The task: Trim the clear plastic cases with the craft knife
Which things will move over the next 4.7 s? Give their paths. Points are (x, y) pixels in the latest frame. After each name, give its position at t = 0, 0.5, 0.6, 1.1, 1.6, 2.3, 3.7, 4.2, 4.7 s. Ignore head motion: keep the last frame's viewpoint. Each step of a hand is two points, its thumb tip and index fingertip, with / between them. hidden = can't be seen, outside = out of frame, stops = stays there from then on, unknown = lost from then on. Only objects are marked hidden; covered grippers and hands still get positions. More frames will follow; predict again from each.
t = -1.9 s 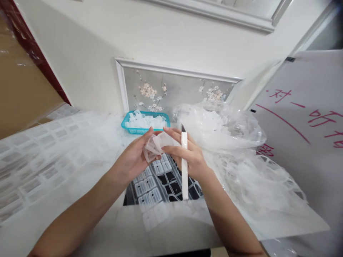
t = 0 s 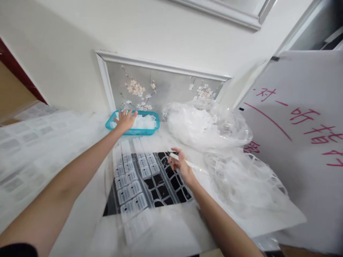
white craft knife: (188, 163) (178, 172) (179, 172) (175, 178) (174, 176) (172, 178) (180, 175) (174, 173) (175, 176)
clear molded sheet of plastic cases: (144, 182) (143, 187) (142, 189) (136, 194) (139, 189) (138, 190) (141, 186) stops
small clear plastic case: hidden hidden hidden hidden hidden hidden (123, 138) (147, 140) (150, 134)
small clear plastic case: hidden hidden hidden hidden hidden hidden (113, 154) (113, 150) (113, 144)
left hand: (139, 111)/(137, 111) (136, 240)/(154, 217) (128, 241)/(150, 224) (154, 178)/(159, 175) (150, 160)/(153, 167) (146, 175)/(149, 173) (118, 131)/(118, 134) (138, 131)/(141, 127) (106, 120)/(122, 121)
right hand: (181, 149)/(172, 149) (164, 171)/(167, 172) (164, 173)/(167, 173) (161, 178)/(163, 179) (162, 179)/(164, 179) (154, 180)/(156, 181) (155, 150)/(149, 143) (149, 151)/(145, 153) (154, 149)/(146, 146)

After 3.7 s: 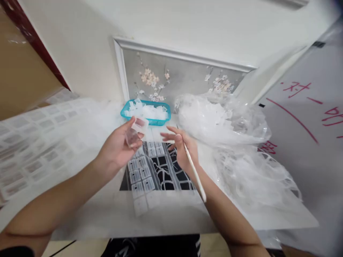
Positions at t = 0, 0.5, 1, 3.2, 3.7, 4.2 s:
white craft knife: (192, 164) (189, 160) (191, 162) (163, 116) (166, 122) (180, 140)
small clear plastic case: (140, 126) (165, 129) (169, 123) hidden hidden hidden
small clear plastic case: (132, 139) (133, 135) (135, 129) hidden hidden hidden
left hand: (137, 119)/(137, 122) (157, 119)/(159, 116) (130, 108)/(143, 109) unknown
right hand: (170, 139)/(163, 132) (167, 139)/(163, 140) (172, 137)/(166, 134) (163, 111)/(164, 106) (165, 113)/(165, 111) (167, 132)/(165, 136)

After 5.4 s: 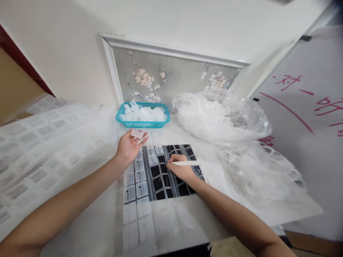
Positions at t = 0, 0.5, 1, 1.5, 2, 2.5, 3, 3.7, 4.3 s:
white craft knife: (185, 163) (182, 161) (180, 161) (194, 163) (193, 142) (194, 140) (196, 142) (206, 153) (227, 155)
clear molded sheet of plastic cases: (151, 184) (151, 181) (151, 181) (155, 175) stops
small clear plastic case: (137, 134) (136, 136) (135, 137) (133, 139) (156, 131) (150, 126) (143, 120) hidden hidden
small clear plastic case: hidden hidden hidden (140, 126) (173, 114) (178, 115) (177, 119) (179, 123) (182, 129)
left hand: (137, 129)/(137, 131) (156, 160)/(160, 158) (156, 163)/(158, 163) (136, 121)/(139, 121) (161, 108)/(167, 105) (176, 125)/(178, 118) (150, 99)/(150, 103) (172, 128)/(177, 116) (180, 134)/(180, 127)
right hand: (169, 162)/(171, 164) (163, 163)/(165, 164) (162, 164)/(162, 165) (171, 138)/(165, 137) (178, 123)/(174, 121) (185, 123)/(178, 124) (184, 124)/(180, 125) (187, 128)/(185, 129) (189, 132)/(190, 123)

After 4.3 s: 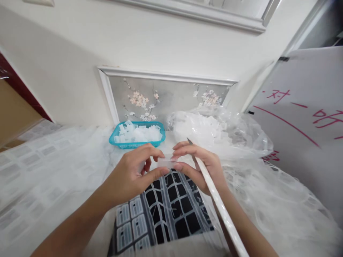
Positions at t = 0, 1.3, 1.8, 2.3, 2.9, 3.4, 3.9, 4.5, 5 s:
white craft knife: (217, 200) (172, 204) (150, 137) (184, 167) (179, 174) (177, 172) (172, 166) (169, 171) (164, 169)
small clear plastic case: (167, 162) (156, 156) (145, 122) hidden hidden hidden hidden hidden hidden
left hand: (165, 168)/(166, 159) (147, 145)/(150, 146) (94, 133)/(92, 132) (135, 137)/(134, 135) (156, 178)/(163, 171) (154, 172)/(153, 171) (134, 156)/(135, 155) (149, 181)/(152, 176) (115, 145)/(118, 146)
right hand: (174, 165)/(174, 156) (155, 166)/(151, 162) (145, 124)/(145, 122) (168, 158)/(165, 163) (161, 176)/(167, 177) (160, 178)/(165, 177) (155, 171)/(160, 170) (156, 178)/(158, 177) (153, 177)/(157, 175)

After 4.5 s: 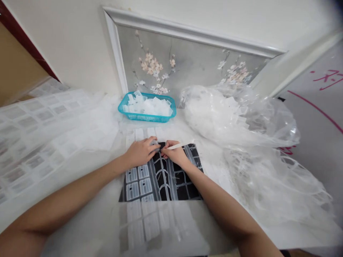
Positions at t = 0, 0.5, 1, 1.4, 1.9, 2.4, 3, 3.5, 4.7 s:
white craft knife: (177, 146) (172, 143) (219, 155) (211, 156) (199, 168) (192, 167) (209, 156) (202, 146) (177, 137)
small clear plastic case: hidden hidden (159, 120) (163, 129) (165, 128) (167, 127) (181, 115) hidden hidden
small clear plastic case: hidden (128, 114) (175, 99) (182, 116) (173, 122) (174, 120) (185, 112) hidden hidden
left hand: (156, 152)/(159, 148) (125, 110)/(128, 112) (165, 87)/(173, 91) (174, 102)/(180, 109) (164, 106)/(173, 108) (165, 109)/(171, 107) (189, 123)/(187, 100) (134, 104)/(130, 100) (163, 138)/(165, 139)
right hand: (163, 150)/(166, 149) (160, 148)/(165, 147) (191, 124)/(191, 100) (187, 130)/(177, 123) (175, 135)/(172, 135) (176, 130)/(170, 128) (190, 121)/(183, 117) (186, 115)/(181, 110) (167, 139)/(170, 140)

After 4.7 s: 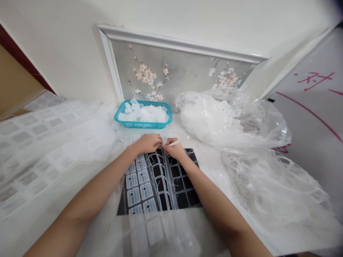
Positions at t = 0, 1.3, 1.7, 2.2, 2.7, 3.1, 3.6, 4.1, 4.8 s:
white craft knife: (174, 143) (175, 155) (158, 161) (169, 157) (170, 160) (167, 163) (171, 163) (182, 151) (174, 143)
clear molded sheet of plastic cases: (154, 186) (154, 185) (154, 185) (154, 185) (154, 185) (154, 185) (154, 185) (154, 185) (143, 186)
small clear plastic case: hidden (140, 139) (148, 144) (155, 145) (155, 147) (151, 143) (155, 145) hidden hidden
left hand: (160, 145)/(162, 146) (137, 127)/(142, 130) (144, 133)/(149, 132) (153, 147)/(159, 140) (154, 150)/(156, 149) (148, 141)/(149, 142) (151, 139)/(150, 141) (154, 146)/(151, 149) (151, 175)/(150, 176)
right hand: (164, 146)/(167, 146) (159, 142)/(156, 141) (150, 152)/(148, 148) (158, 147)/(157, 145) (158, 147)/(156, 149) (157, 149)/(155, 152) (161, 147)/(159, 151) (166, 139)/(167, 147) (161, 146)/(165, 148)

